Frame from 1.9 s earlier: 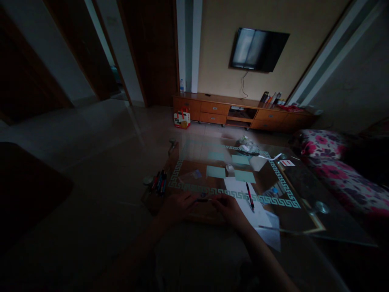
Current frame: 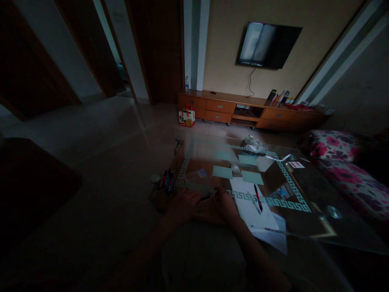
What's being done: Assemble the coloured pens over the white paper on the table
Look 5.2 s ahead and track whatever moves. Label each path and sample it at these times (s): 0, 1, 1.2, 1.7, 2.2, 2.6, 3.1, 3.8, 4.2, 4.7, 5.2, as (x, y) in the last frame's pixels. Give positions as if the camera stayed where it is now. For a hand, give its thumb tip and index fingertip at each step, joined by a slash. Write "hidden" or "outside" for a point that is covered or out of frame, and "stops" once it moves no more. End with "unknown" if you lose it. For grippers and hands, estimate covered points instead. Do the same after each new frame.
dark pen barrel: (203, 199) (209, 207) (209, 208) (210, 207) (210, 205) (210, 205) (209, 203) (207, 201) (202, 193) stops
left hand: (203, 202)/(202, 200) (212, 213)/(210, 209) (212, 213)/(211, 209) (212, 212)/(211, 208) (210, 209)/(210, 206) (209, 209)/(209, 205) (206, 206)/(205, 204) (205, 204)/(204, 202) (201, 197)/(200, 195) stops
right hand: (216, 197)/(214, 189) (212, 211)/(210, 210) (212, 212)/(208, 213) (212, 211)/(209, 212) (215, 209)/(212, 208) (216, 208)/(213, 207) (224, 201)/(221, 200) (230, 193)/(230, 207) (226, 200)/(224, 198) (225, 201)/(221, 197) (221, 200)/(217, 191)

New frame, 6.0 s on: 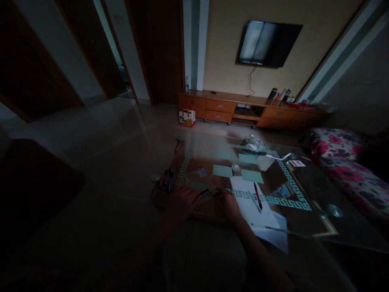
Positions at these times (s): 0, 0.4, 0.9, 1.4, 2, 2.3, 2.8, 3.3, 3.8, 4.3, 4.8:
dark pen barrel: (203, 193) (206, 203) (207, 206) (206, 207) (207, 207) (207, 206) (207, 204) stops
left hand: (201, 197)/(201, 194) (205, 205)/(204, 203) (207, 209)/(207, 206) (207, 208)/(207, 207) (207, 208)/(207, 206) (207, 209)/(206, 207) (205, 206)/(208, 200) (204, 206)/(207, 203) (204, 206)/(205, 203) (204, 205)/(207, 201) (204, 206)/(208, 199)
right hand: (221, 199)/(217, 189) (222, 192)/(220, 193) (213, 201)/(214, 218) (212, 203)/(214, 216) (213, 204)/(214, 217) (212, 206)/(213, 216) (213, 206)/(211, 204) (215, 198)/(215, 215) (211, 209)/(212, 204) (213, 203)/(213, 204) (215, 199)/(216, 205)

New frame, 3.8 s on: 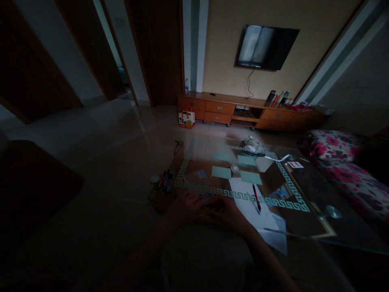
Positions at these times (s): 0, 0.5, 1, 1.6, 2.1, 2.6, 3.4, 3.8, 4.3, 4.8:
black pen tip section: hidden hidden hidden (212, 197) (216, 195) (219, 193) (222, 191) (222, 193) stops
left hand: (202, 207)/(203, 204) (202, 207)/(205, 202) (203, 207)/(206, 200) (200, 206)/(208, 198) (200, 206)/(207, 199) stops
right hand: (209, 211)/(211, 205) (212, 204)/(211, 205) (214, 200)/(214, 206) (217, 196)/(216, 196) (221, 191)/(220, 193) (224, 189)/(222, 191) (226, 190)/(227, 187) (224, 196)/(224, 190) (222, 200)/(219, 193) (221, 199)/(218, 193)

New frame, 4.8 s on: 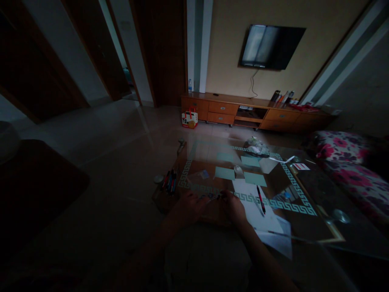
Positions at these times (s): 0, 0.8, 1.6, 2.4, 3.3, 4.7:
dark pen barrel: (206, 202) (201, 201) (204, 203) (206, 217) (208, 210) (207, 213)
thin pen refill: hidden hidden (212, 193) (210, 210) (214, 206) (216, 208)
left hand: (203, 207)/(210, 201) (202, 204)/(207, 198) (206, 207)/(209, 198) (208, 217)/(211, 208) (205, 218)/(209, 209) (216, 217)/(217, 205)
right hand: (225, 200)/(222, 194) (226, 203)/(225, 193) (228, 218)/(227, 199) (221, 228)/(217, 206) (231, 203)/(228, 197) (228, 220)/(223, 205)

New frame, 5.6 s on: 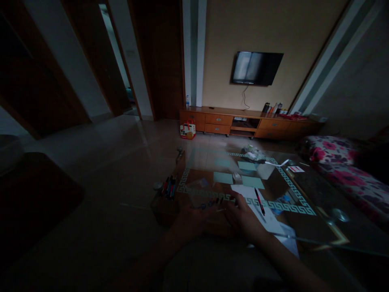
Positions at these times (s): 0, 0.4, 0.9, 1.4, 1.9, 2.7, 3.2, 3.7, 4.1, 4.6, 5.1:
dark pen barrel: (204, 208) (201, 208) (201, 208) (200, 209) (201, 206) (203, 216) (204, 215) (202, 208) (204, 204) stops
left hand: (203, 220)/(218, 207) (198, 215)/(203, 205) (198, 210)/(200, 205) (199, 210)/(201, 198) (200, 210)/(199, 205) (211, 217)/(213, 216) (210, 214)/(212, 214) (206, 200)/(205, 198) (209, 199)/(207, 193) (207, 196)/(207, 192) (207, 196)/(208, 191)
right hand: (228, 211)/(222, 205) (235, 206)/(231, 204) (233, 209)/(229, 207) (232, 208)/(230, 207) (234, 202)/(233, 204) (215, 218)/(214, 217) (215, 218)/(214, 213) unknown

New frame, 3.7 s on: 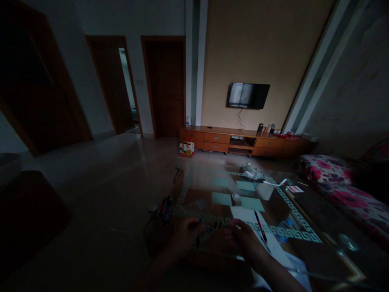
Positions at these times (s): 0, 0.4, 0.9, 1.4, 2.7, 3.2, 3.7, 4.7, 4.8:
dark pen barrel: (199, 234) (201, 229) (202, 227) (202, 228) (200, 225) (203, 230) (202, 228) (196, 233) (196, 233)
left hand: (203, 225)/(202, 222) (206, 223)/(204, 216) (205, 220)/(205, 215) (205, 219)/(206, 214) (202, 226)/(203, 222) (206, 237)/(207, 224) (205, 236)/(208, 223) (195, 232)/(199, 233) (195, 232)/(199, 232)

